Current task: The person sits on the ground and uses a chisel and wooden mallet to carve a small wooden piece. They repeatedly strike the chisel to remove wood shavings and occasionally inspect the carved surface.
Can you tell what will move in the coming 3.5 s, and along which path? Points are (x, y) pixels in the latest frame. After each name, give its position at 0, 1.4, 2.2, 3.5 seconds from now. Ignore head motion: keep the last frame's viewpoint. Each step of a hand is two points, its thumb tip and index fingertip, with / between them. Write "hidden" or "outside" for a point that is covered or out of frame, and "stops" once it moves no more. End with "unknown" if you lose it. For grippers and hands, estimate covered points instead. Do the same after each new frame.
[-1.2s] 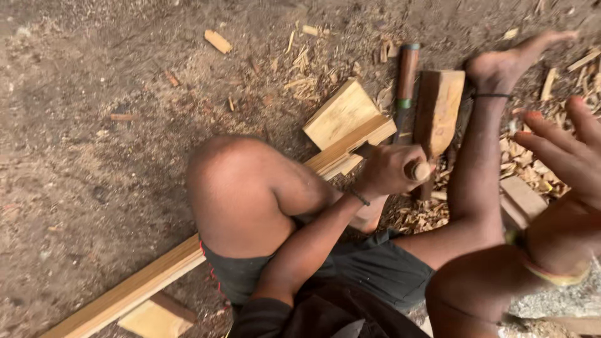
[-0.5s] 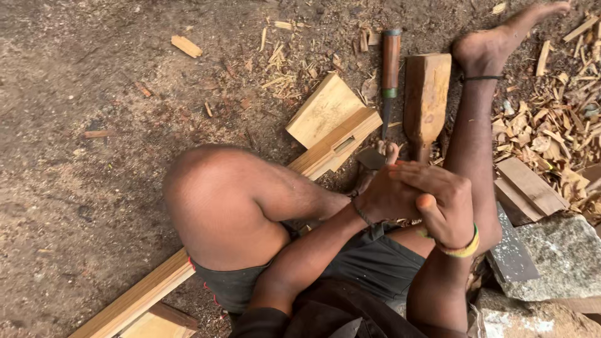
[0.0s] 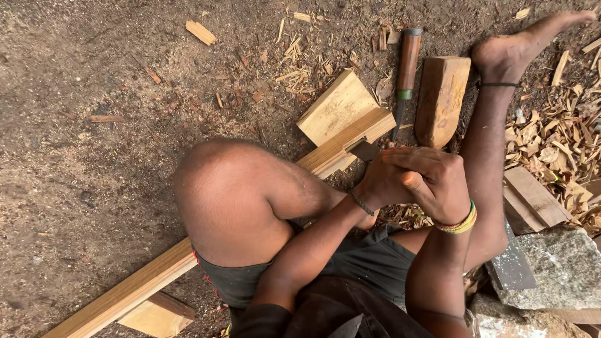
left hand: (431, 181)/(428, 163) (434, 174)/(426, 163) (428, 163)/(412, 157) (429, 173)/(416, 152)
right hand: (399, 175)/(390, 153) (471, 145)/(443, 117) (401, 155)/(403, 143) (380, 141)/(388, 140)

